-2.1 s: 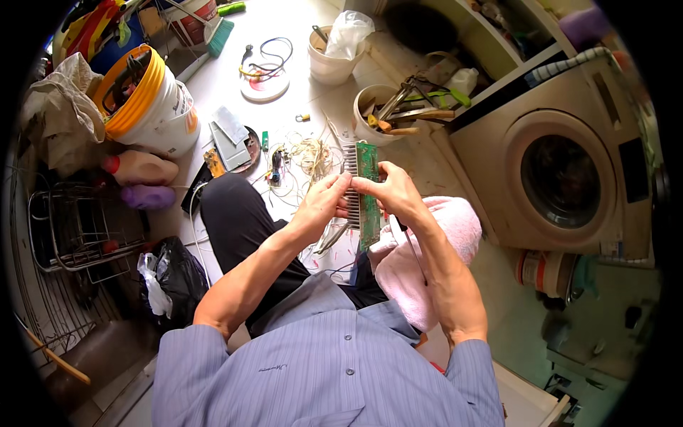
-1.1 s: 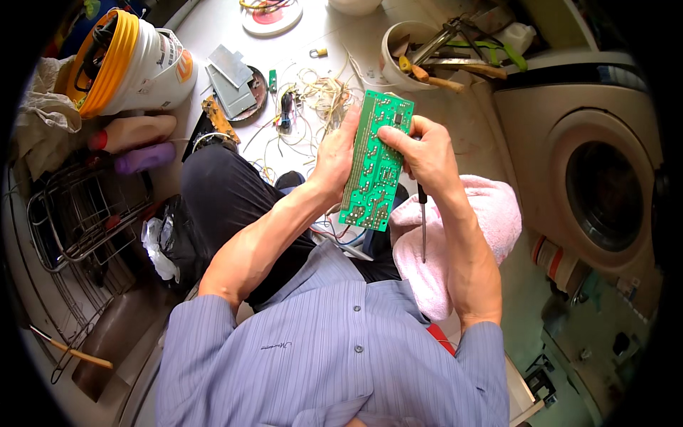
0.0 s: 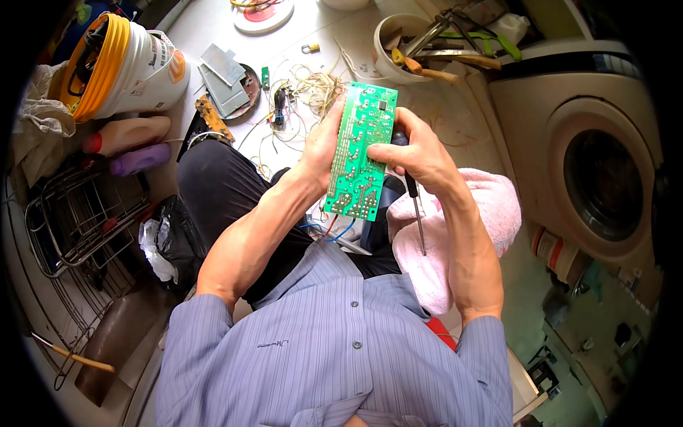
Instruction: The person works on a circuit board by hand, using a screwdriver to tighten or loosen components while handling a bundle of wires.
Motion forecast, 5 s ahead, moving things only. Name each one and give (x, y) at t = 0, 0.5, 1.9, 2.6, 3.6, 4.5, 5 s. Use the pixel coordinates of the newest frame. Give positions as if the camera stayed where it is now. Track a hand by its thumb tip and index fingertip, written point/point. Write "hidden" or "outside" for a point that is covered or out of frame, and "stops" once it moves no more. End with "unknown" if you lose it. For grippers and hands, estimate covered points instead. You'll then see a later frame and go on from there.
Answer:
left hand: (339, 93)/(382, 105) (336, 92)/(373, 98) (348, 96)/(392, 111) (352, 101)/(391, 119) (347, 101)/(386, 118) stops
right hand: (370, 148)/(374, 126) (372, 167)/(371, 121) (394, 116)/(390, 139) (397, 114)/(392, 143) (396, 117)/(390, 140) (376, 127)/(375, 129) (375, 128)/(373, 128)

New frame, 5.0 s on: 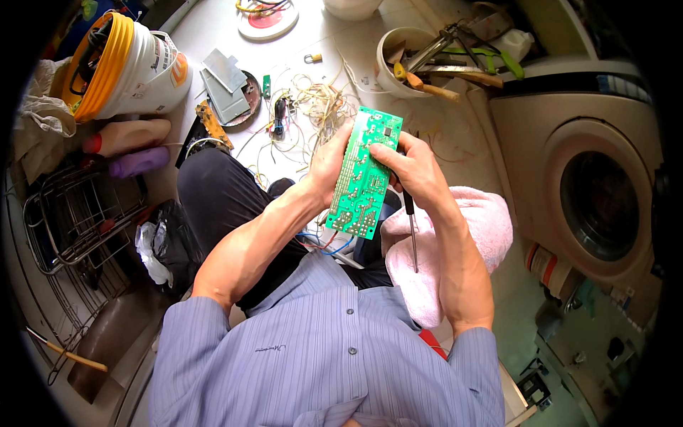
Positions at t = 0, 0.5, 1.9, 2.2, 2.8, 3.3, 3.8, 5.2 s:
green circuit board with heat sink and wires: (364, 173) (363, 170) (371, 153) (379, 154) (390, 163) (392, 161) (397, 162) (408, 164)
left hand: (350, 120)/(385, 133) (354, 120)/(386, 129) (366, 123)/(376, 145) (377, 148)/(381, 153) (389, 167)/(383, 160) (397, 166)/(389, 155) (367, 129)/(352, 111) (366, 137)/(361, 117)
right hand: (373, 147)/(371, 147) (371, 152)/(372, 147) (381, 158)/(386, 142) (389, 165)/(384, 147) (393, 158)/(383, 170) (398, 151)/(387, 161) (414, 143)/(391, 153) (429, 142)/(399, 143)

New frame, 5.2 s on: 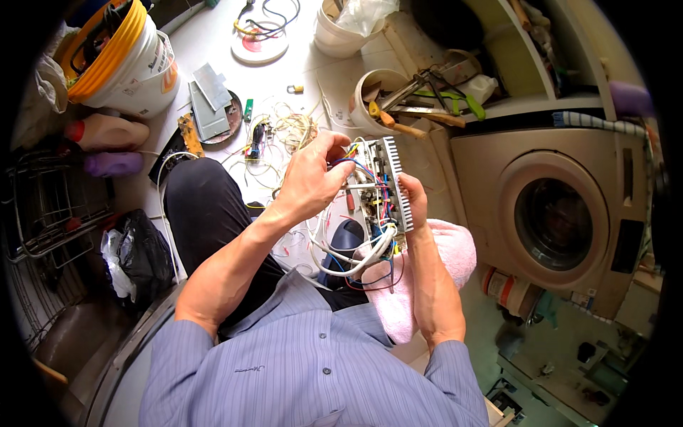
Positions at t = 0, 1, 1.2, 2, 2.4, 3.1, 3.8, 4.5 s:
green circuit board with heat sink and wires: (384, 190) (370, 199) (373, 197) (371, 175) (338, 181) (285, 77) (318, 103) (328, 163)
black-handled screwdriver: hidden (389, 259) (389, 258) (381, 235) (367, 226) (351, 214) (320, 229) (320, 229)
left hand: (351, 164)/(347, 146) (331, 150)/(347, 138) (328, 146)/(334, 142) (296, 155)/(289, 146) (338, 161)/(336, 153) (250, 62)/(265, 69) (279, 83)/(300, 96) (302, 143)/(324, 145)
right hand: (402, 172)/(376, 172) (377, 193)/(362, 196) (380, 185)/(366, 190) (378, 160)/(364, 167) (339, 179)/(335, 180) (372, 179)/(369, 185) (354, 170)/(350, 174) (320, 204)/(324, 199)

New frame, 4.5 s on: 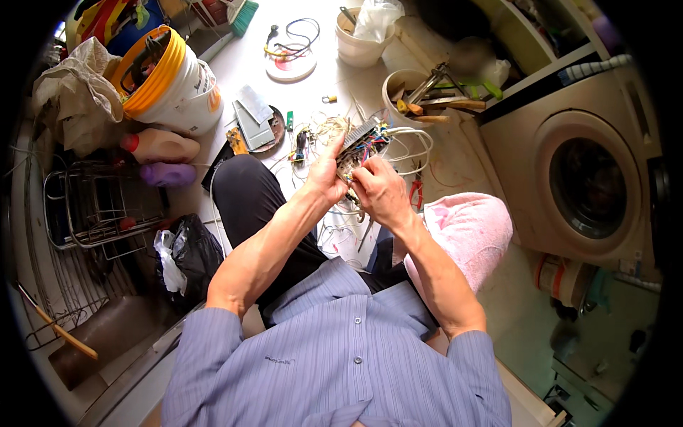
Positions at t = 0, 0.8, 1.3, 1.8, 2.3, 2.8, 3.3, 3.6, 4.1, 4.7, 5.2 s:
green circuit board with heat sink and wires: (361, 147) (365, 159) (362, 158) (371, 172) (361, 159) (366, 162) (370, 171) (373, 179) (377, 179) (382, 172) (382, 175)
left hand: (337, 134)/(356, 134) (354, 147)/(360, 153) (356, 154)/(352, 149) (366, 166)/(364, 160) (339, 149)/(350, 150) (337, 139)/(359, 148) (345, 144)/(364, 156) (360, 155)/(371, 166) (365, 165)/(365, 170) (372, 167)/(372, 161) (367, 170)/(371, 169)
right hand: (356, 182)/(360, 177) (362, 192)/(363, 184) (361, 189)/(361, 187) (352, 195)/(356, 197) (366, 196)/(377, 202) (366, 195)/(377, 202) (370, 179)/(366, 171) (359, 183)/(361, 177) (357, 185)/(357, 185) (361, 185)/(361, 186) (357, 188)/(355, 188)

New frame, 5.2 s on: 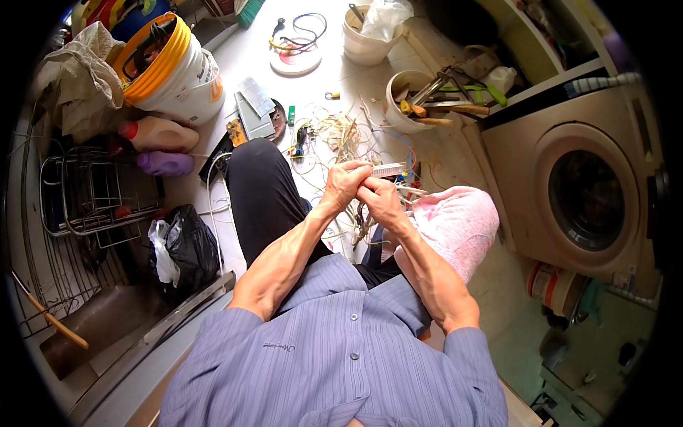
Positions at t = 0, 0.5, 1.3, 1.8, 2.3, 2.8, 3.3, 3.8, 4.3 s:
green circuit board with heat sink and wires: (382, 175) (383, 181) (371, 169) (370, 167) (368, 162) (378, 172) (377, 172) (380, 180) (372, 186)
left hand: (368, 169)/(371, 168) (359, 166)/(369, 170) (349, 151)/(366, 157) (347, 149)/(364, 156) (346, 146)/(360, 149) (363, 154)/(370, 163) (360, 149)/(359, 162) (363, 159)/(357, 166) (349, 158)/(345, 169)
right hand: (356, 187)/(354, 187) (373, 180)/(376, 192) (391, 166)/(383, 175) (386, 172)/(380, 172) (367, 194)/(366, 187) (372, 177)/(373, 174) (360, 181)/(363, 178) (357, 189)/(364, 184) (351, 191)/(351, 189)

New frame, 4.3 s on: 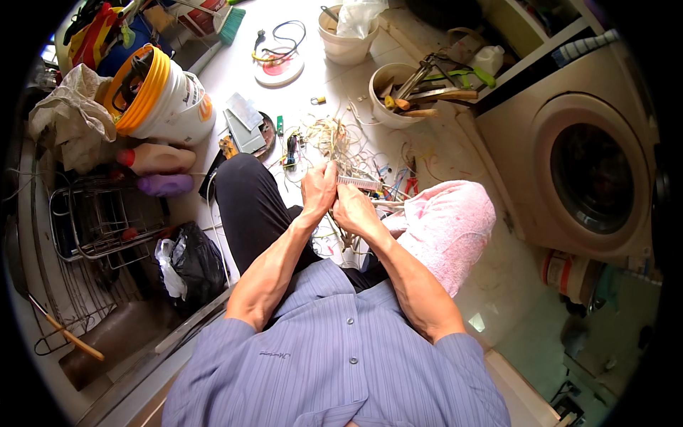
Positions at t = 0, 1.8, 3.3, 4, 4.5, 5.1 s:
green circuit board with heat sink and wires: (360, 188) (358, 177) (367, 189) (366, 181) (356, 169) (359, 166)
left hand: (333, 162)/(332, 174) (331, 160)/(337, 171) (333, 168)/(335, 182) (332, 169)/(338, 179) (322, 162)/(329, 169) (319, 156)/(331, 163)
right hand: (338, 196)/(339, 193) (345, 204)/(342, 186) (342, 204)/(345, 204) (349, 185)/(350, 194) (342, 198)/(346, 183) (381, 177)/(386, 174)

